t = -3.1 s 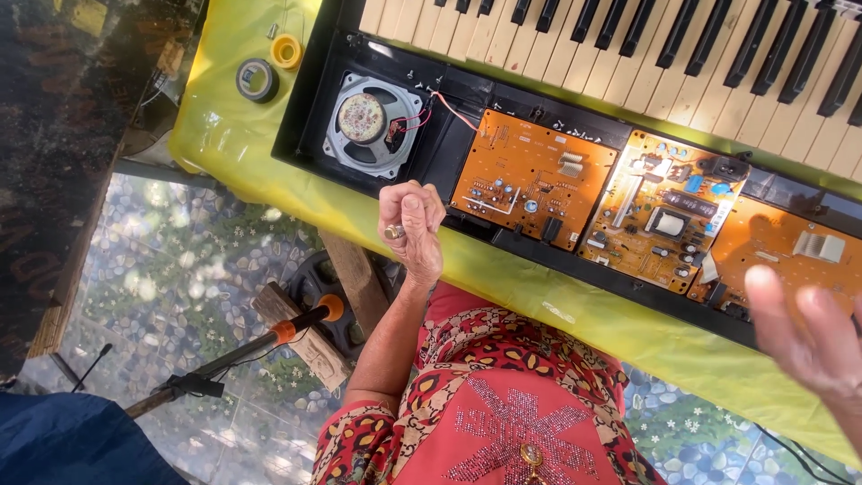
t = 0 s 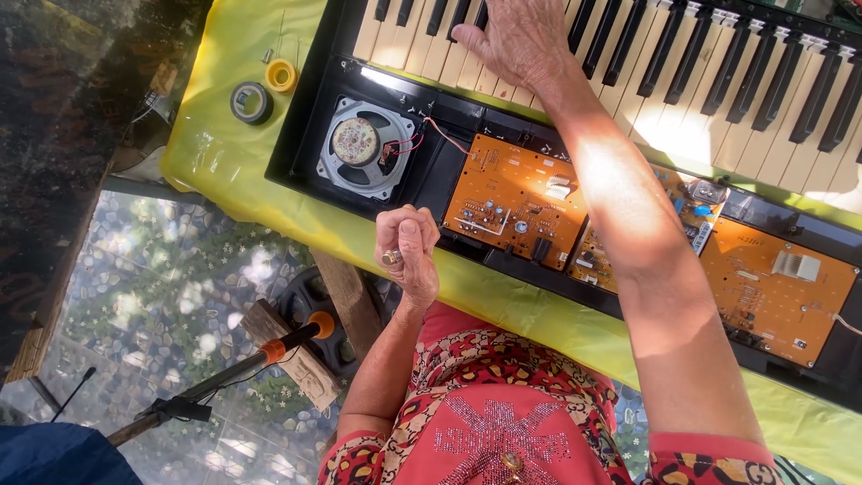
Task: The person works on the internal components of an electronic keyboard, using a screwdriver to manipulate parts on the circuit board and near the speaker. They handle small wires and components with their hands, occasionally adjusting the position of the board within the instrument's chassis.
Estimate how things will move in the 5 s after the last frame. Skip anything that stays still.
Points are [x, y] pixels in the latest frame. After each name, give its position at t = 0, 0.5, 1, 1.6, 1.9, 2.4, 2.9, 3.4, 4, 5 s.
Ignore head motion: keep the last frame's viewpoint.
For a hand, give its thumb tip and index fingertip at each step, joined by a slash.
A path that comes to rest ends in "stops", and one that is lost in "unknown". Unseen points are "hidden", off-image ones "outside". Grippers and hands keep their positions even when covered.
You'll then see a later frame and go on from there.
small screwdriver with brass cap: [392, 257] [392, 256] [394, 257] [395, 256] [396, 256] [396, 256] [399, 253] [400, 249] [422, 232] [449, 234]
left hand: [409, 222]/[423, 225] [412, 222]/[424, 226] [412, 222]/[424, 225] [413, 222]/[425, 224] [413, 221]/[425, 223] [414, 221]/[426, 223] [417, 219]/[428, 220] [420, 214]/[435, 214] [462, 195]/[467, 192] [498, 221]/[491, 231]

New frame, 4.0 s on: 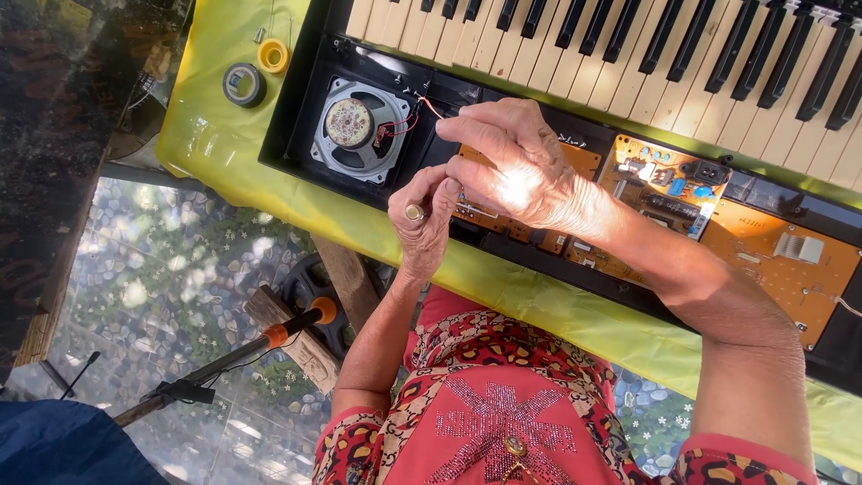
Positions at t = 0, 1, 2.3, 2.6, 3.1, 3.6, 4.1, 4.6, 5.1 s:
small screwdriver with brass cap: [415, 213] [442, 216] [441, 227] [444, 228] [435, 227] [459, 218] [434, 219] [442, 223] [442, 223]
left hand: [456, 175]/[461, 172] [492, 202]/[485, 212] [472, 195]/[486, 198] [473, 194]/[487, 198] [465, 191]/[481, 198] [490, 190]/[499, 179] [476, 187]/[483, 190] [481, 188]/[492, 192] [477, 185]/[490, 189]
right hand: [452, 159]/[443, 126] [503, 211]/[484, 197] [507, 214]/[518, 216] [512, 213]/[527, 210] [493, 213]/[499, 214] [497, 192]/[488, 185] [484, 192]/[474, 190] [493, 198]/[500, 197] [492, 211]/[496, 215]

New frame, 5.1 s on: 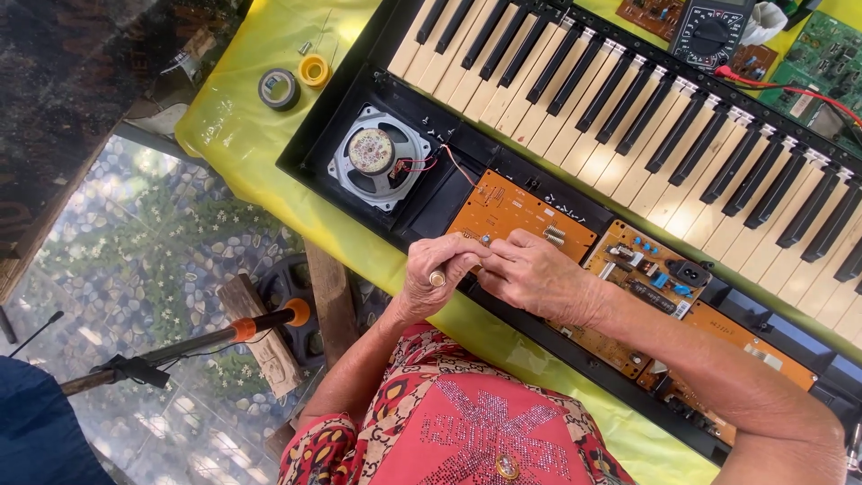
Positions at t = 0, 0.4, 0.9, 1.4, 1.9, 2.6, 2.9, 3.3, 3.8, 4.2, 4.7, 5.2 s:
small screwdriver with brass cap: [440, 276] [430, 270] [425, 270] stops
left hand: [479, 249]/[491, 255] [467, 242]/[480, 251] [460, 242]/[473, 247] [454, 245]/[468, 250] [456, 246]/[469, 249] [459, 242]/[477, 247] [458, 240]/[474, 248] [461, 242]/[474, 250] [450, 239]/[466, 247] stops
right hand: [487, 271]/[491, 276] [478, 269]/[476, 271] [473, 274]/[457, 260] [469, 280]/[451, 239] [472, 277]/[457, 245] [470, 272]/[459, 244] [479, 271]/[469, 239] [471, 281]/[451, 264] [474, 266]/[482, 279] [469, 268]/[465, 271] [473, 263]/[483, 279] [469, 271]/[452, 258]

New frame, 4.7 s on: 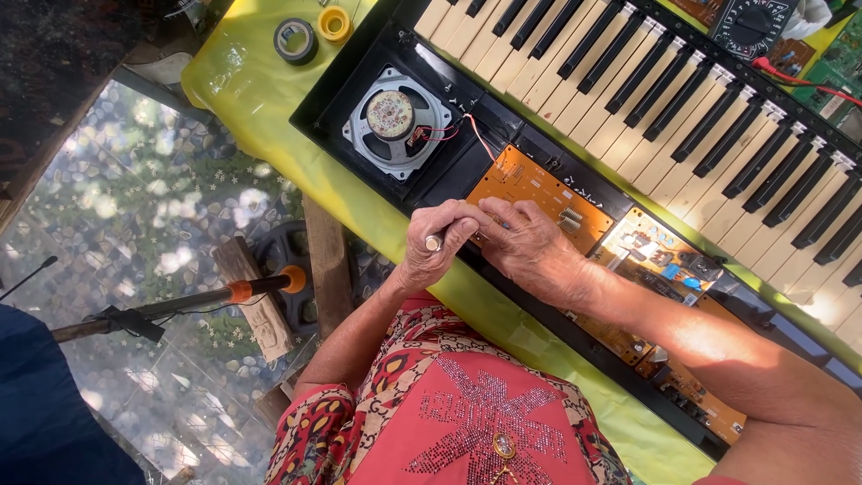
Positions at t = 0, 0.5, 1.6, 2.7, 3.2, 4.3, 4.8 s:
small screwdriver with brass cap: [438, 241] [436, 238] [444, 241] [442, 242] [442, 241] [449, 225] [455, 221]
left hand: [476, 211]/[486, 222] [475, 211]/[488, 220] [483, 211]/[494, 223] [481, 215]/[494, 224] [480, 214]/[493, 221] [485, 205]/[496, 205] [477, 236]/[482, 202]
right hand: [490, 237]/[498, 254] [483, 245]/[467, 230] [484, 247]/[479, 238] [489, 246]/[495, 249] [485, 239]/[490, 250] [493, 238]/[487, 213] [454, 225]/[452, 199]

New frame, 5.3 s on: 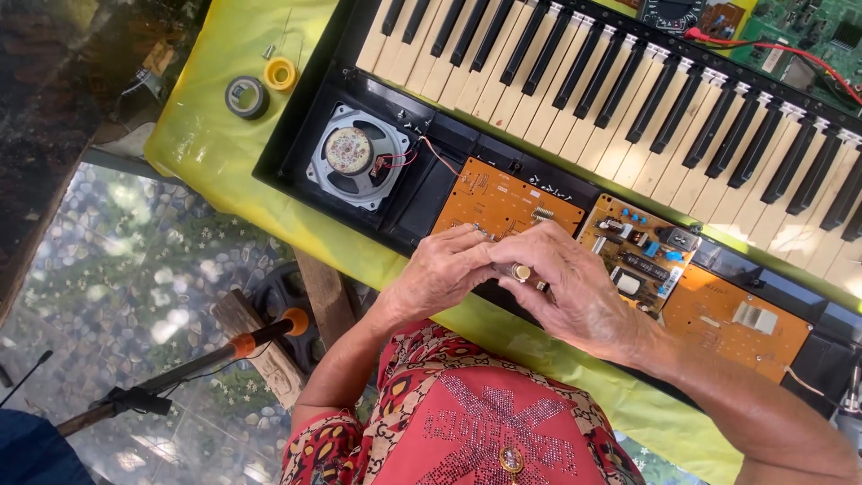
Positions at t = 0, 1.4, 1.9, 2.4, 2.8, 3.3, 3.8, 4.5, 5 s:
small screwdriver with brass cap: [515, 271] [531, 291] [534, 294] [529, 290] [506, 274] [484, 265] [482, 272] [479, 281] [487, 269]
left hand: [503, 269]/[504, 262] [496, 294]/[480, 263] [495, 296]/[480, 266] [494, 298]/[481, 266] [494, 300]/[480, 269] [490, 302]/[481, 272] [487, 296]/[476, 278] [489, 298]/[466, 286] [494, 302]/[482, 269]
right hand: [498, 279]/[489, 263] [518, 299]/[529, 285] [518, 299]/[530, 285] [515, 296]/[529, 278] [511, 279]/[510, 271] [487, 281]/[495, 265] [471, 296]/[478, 286] [472, 287]/[467, 267] [493, 265]/[489, 258]

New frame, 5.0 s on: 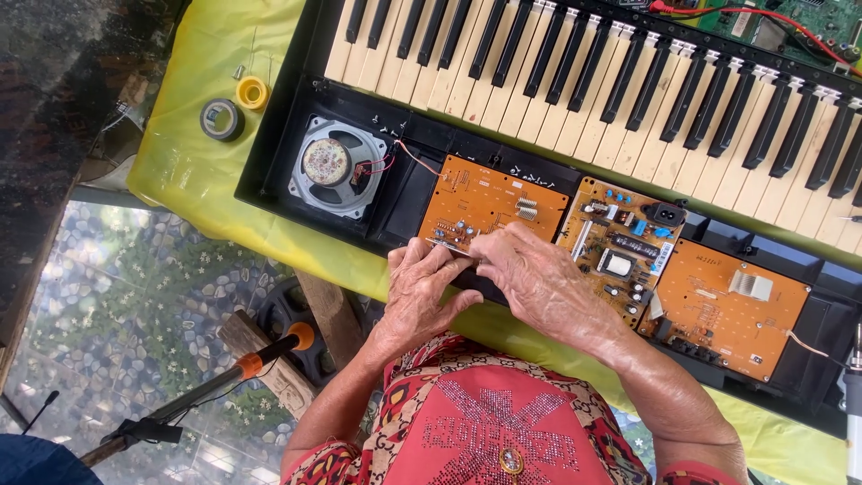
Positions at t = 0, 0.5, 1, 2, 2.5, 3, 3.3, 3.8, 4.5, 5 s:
small screwdriver with brass cap: [474, 264] [477, 263] hidden hidden [460, 273] [460, 258] [477, 263] [461, 278] [480, 277] [484, 273]
left hand: [487, 296]/[472, 264] [487, 296]/[472, 261] [486, 296]/[466, 271] [483, 294]/[453, 287] [484, 294]/[460, 284] [484, 299]/[465, 274] [481, 298]/[471, 266] [493, 277]/[476, 266] [487, 284]/[470, 278] [487, 279]/[469, 276]
right hand: [480, 259]/[475, 252] [485, 266]/[488, 261] [465, 280]/[474, 286] [464, 285]/[453, 288] [464, 274]/[463, 264] [495, 263]/[476, 268] [483, 276]/[481, 267] [467, 265]/[482, 271] [462, 286]/[469, 268] [459, 282]/[464, 271]

